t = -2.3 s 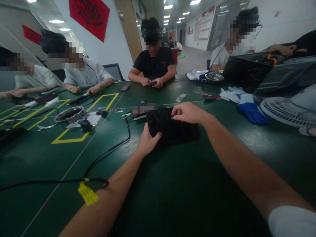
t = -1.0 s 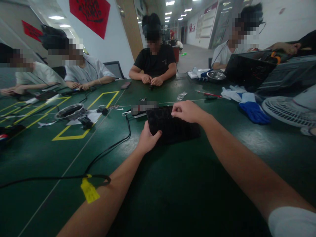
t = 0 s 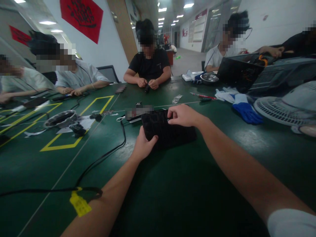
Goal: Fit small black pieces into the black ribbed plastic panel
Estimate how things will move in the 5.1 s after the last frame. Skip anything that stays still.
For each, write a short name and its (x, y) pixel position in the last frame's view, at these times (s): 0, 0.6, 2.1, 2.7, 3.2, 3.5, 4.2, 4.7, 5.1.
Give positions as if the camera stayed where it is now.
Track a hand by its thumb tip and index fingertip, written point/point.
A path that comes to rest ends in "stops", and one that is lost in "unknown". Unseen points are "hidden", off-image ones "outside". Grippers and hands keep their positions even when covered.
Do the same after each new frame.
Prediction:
black ribbed plastic panel: (168, 128) (169, 128) (169, 128) (170, 128) (170, 128) (169, 128) (170, 126) (182, 118) (197, 111)
left hand: (157, 135)/(150, 125) (156, 135)/(151, 126) (156, 136)/(150, 124) (157, 136)/(151, 126) (157, 136)/(151, 126) (157, 136)/(151, 126) (153, 134)/(148, 123) (149, 129)/(146, 123) (150, 129)/(147, 123)
right hand: (170, 122)/(169, 119) (167, 118)/(169, 118) (169, 122)/(170, 119) (167, 118)/(170, 119) (172, 119)/(169, 120) (177, 119)/(171, 117) (161, 155)/(160, 146) (181, 143)/(188, 133) (205, 128)/(207, 122)

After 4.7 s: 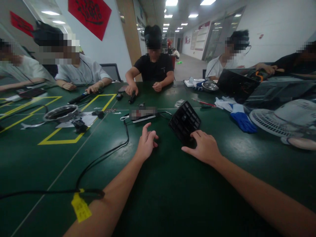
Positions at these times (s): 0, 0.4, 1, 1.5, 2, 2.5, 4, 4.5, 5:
black ribbed plastic panel: (185, 122) (198, 117) (210, 109) (224, 106) (234, 112) (250, 99) hidden (164, 148) (165, 156)
small black plastic bracket: hidden (204, 116) (204, 116) (204, 116) (204, 116) (204, 116) (201, 118) (188, 125) (171, 133)
right hand: (183, 146)/(189, 137) (205, 133)/(206, 128) (218, 122)/(218, 118) (224, 119)/(225, 119) (242, 116)/(239, 115) (235, 112)/(234, 110) (196, 121)/(201, 114) (178, 134)/(175, 126) (212, 111)/(217, 108)

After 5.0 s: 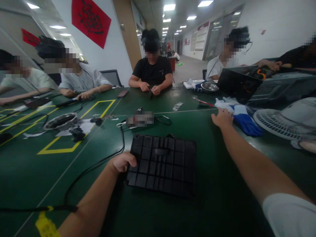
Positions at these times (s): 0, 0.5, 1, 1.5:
black ribbed plastic panel: (162, 165) (162, 177) (162, 185) (163, 195)
left hand: (133, 167)/(140, 163) (132, 174)/(138, 171) unknown
right hand: (212, 113)/(219, 109) (212, 117)/(211, 117) (197, 127)/(191, 126) (199, 126)/(193, 124)

